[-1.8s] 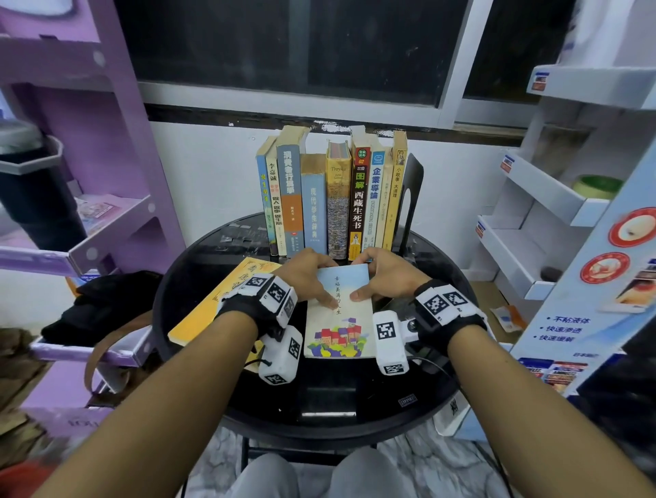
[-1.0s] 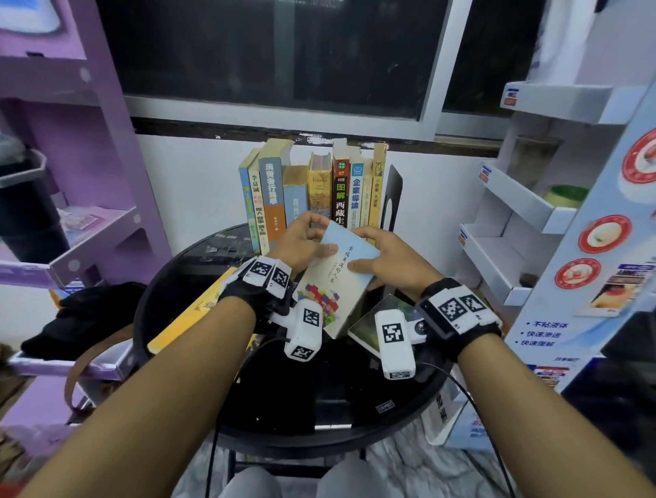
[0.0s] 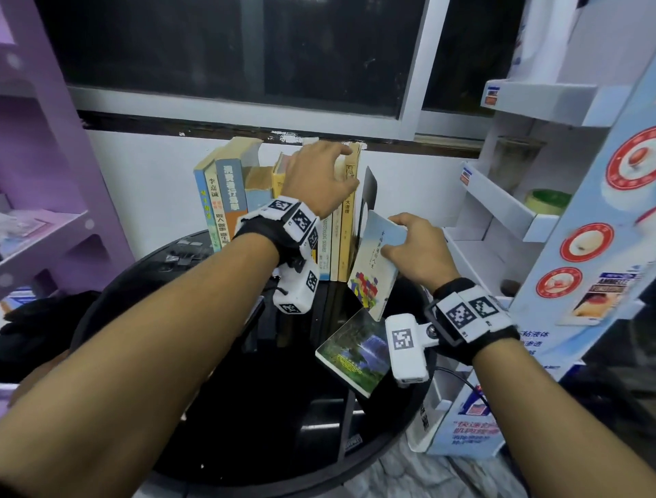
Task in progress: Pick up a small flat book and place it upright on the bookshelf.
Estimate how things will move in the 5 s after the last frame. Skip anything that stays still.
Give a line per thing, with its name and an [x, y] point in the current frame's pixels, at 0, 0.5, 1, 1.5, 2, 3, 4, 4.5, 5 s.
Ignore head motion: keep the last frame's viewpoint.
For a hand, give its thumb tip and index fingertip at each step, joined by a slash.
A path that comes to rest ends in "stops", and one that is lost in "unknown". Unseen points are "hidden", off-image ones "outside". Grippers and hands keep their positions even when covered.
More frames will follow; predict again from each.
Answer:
small pale blue book with colorful picture: [375, 264] [365, 248] [359, 243] [355, 245] stops
small green landscape-cover book: [358, 351] [358, 351] [358, 351] [358, 351] [358, 351] [358, 351] [368, 353] [369, 357] [370, 334]
left hand: [358, 172]/[350, 144] [357, 190]/[354, 152] [355, 193]/[348, 156] [354, 192]/[348, 157] [355, 192]/[349, 156] [355, 184]/[354, 151] [367, 326]/[352, 310] [371, 341]/[354, 316] [372, 318]/[364, 297]
right hand: [384, 244]/[382, 225] [371, 232]/[372, 215] [354, 233]/[360, 209] [345, 245]/[355, 209] [346, 262]/[351, 212] [349, 249]/[359, 218] [371, 344]/[389, 317] [372, 355]/[383, 330] [378, 328]/[386, 300]

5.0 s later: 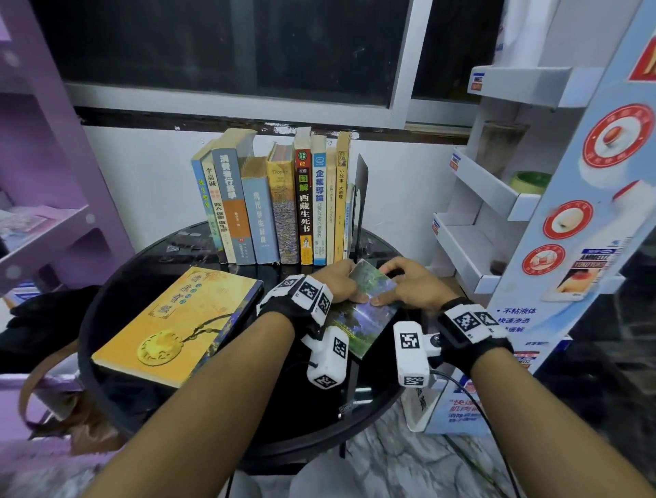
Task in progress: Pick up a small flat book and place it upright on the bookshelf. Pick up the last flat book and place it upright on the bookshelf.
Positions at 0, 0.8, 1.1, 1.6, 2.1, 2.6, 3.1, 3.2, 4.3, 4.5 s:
small green landscape-cover book: [363, 308] [371, 259] [371, 247] [359, 237] [351, 231] [351, 232] [351, 229] [351, 229] [347, 236] [347, 236]
row of assorted books: [278, 202] [278, 202] [277, 197] [275, 197] [272, 196] stops
left hand: [366, 296]/[358, 277] [345, 211]/[351, 200] [347, 172]/[345, 150] [346, 183]/[346, 143] [346, 185]/[341, 145] [346, 184]/[343, 144] [326, 183]/[331, 151] [312, 184]/[316, 157] [193, 319]/[179, 280] [188, 325]/[177, 279]
right hand: [371, 306]/[379, 279] [379, 241]/[378, 236] [378, 231]/[376, 227] [355, 225]/[357, 212] [342, 233]/[345, 207] [346, 236]/[343, 207] [347, 234]/[352, 215] [348, 234]/[353, 222] [215, 309]/[254, 280] [214, 318]/[252, 300]

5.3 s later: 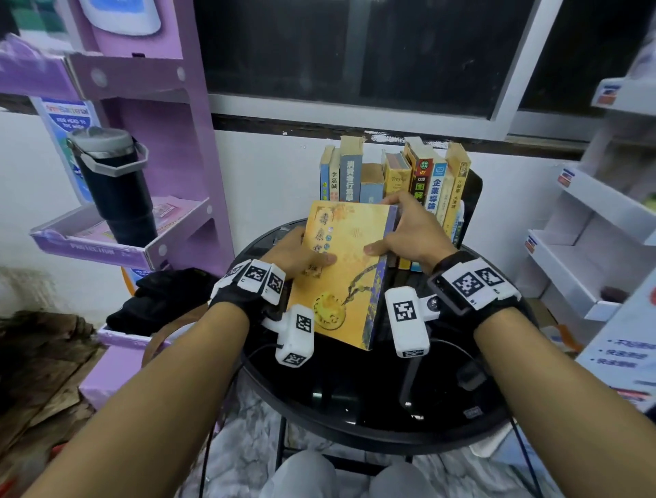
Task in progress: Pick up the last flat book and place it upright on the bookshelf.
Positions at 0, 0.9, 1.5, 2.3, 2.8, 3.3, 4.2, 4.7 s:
yellow book with dark blue spine: [345, 272] [482, 262] [533, 240] [541, 224] [529, 208] [513, 177] [485, 199] [478, 203]
row of assorted books: [393, 185] [393, 185] [396, 200] [396, 203] [390, 203] stops
left hand: [346, 258]/[322, 240] [457, 244]/[441, 208] [472, 217]/[466, 155] [494, 220]/[460, 157] [466, 219]/[452, 159] [470, 219]/[447, 158] [465, 223]/[449, 159] [464, 222]/[455, 155]
right hand: [365, 249]/[382, 207] [490, 236]/[490, 200] [535, 214]/[533, 186] [541, 203]/[538, 178] [528, 187]/[532, 158] [509, 163]/[519, 134] [483, 184]/[490, 158] [472, 194]/[470, 167]

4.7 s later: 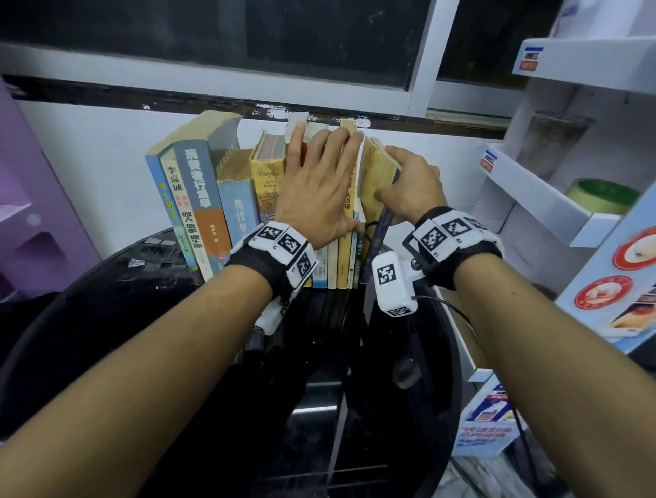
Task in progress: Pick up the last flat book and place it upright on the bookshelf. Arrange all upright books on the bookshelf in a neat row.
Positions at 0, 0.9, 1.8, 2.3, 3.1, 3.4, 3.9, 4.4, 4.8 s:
yellow book with dark blue spine: [377, 205] [373, 205] [376, 211] [378, 213] [385, 221] [385, 221] [375, 219] stops
row of assorted books: [264, 205] [262, 208] [266, 208] [268, 212] [281, 211] [282, 210] [277, 209] stops
left hand: [367, 228]/[348, 137] [363, 230]/[351, 140] [327, 184]/[309, 114] [207, 184]/[145, 146] [226, 209]/[191, 175] [224, 208]/[194, 173] [213, 208]/[182, 170] [214, 211]/[180, 175] [199, 211]/[175, 159]
right hand: [376, 189]/[373, 153] [368, 190]/[364, 151] [361, 198]/[385, 158] [348, 224]/[370, 200] [361, 220]/[382, 197] [361, 220]/[378, 200] [354, 219]/[369, 197] [356, 220]/[369, 198] [365, 216]/[385, 187]

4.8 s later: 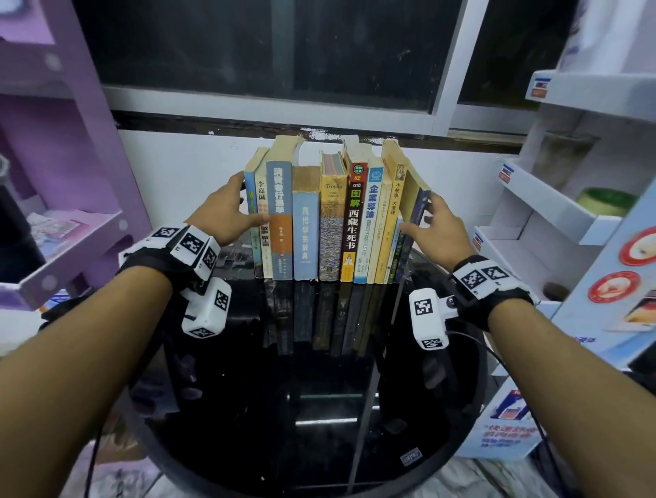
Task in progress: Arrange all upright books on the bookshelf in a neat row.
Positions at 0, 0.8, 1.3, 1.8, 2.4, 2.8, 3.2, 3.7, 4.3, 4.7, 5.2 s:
yellow book with dark blue spine: [412, 221] [412, 207] stops
row of assorted books: [328, 215] [324, 202] [327, 204] [328, 202] [326, 202] [327, 202] [327, 203] stops
left hand: [271, 214]/[252, 174] [265, 162]/[268, 132] [276, 179]/[277, 147] [274, 177]/[274, 147] [276, 177]/[275, 148] [339, 170]/[344, 134] [340, 184]/[349, 138] [341, 188]/[351, 136] [357, 170]/[360, 133] [365, 186]/[367, 150] [360, 185]/[364, 150]
right hand: [402, 218]/[418, 195] [271, 258]/[251, 223] [264, 266]/[243, 234] [268, 261]/[243, 229] [278, 264]/[254, 234] [316, 268]/[294, 238] [317, 270]/[295, 236] [317, 271]/[296, 234] [338, 264]/[316, 233] [349, 274]/[328, 242] [348, 275]/[326, 241]

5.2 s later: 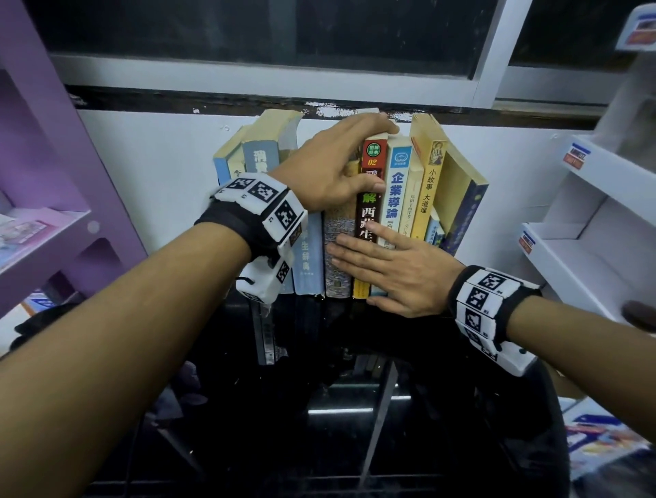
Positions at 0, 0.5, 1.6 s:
left hand: [384, 178]/[389, 127] [401, 175]/[404, 118] [435, 182]/[451, 117]
right hand: [366, 296]/[336, 252] [393, 306]/[362, 263] [395, 302]/[364, 258]

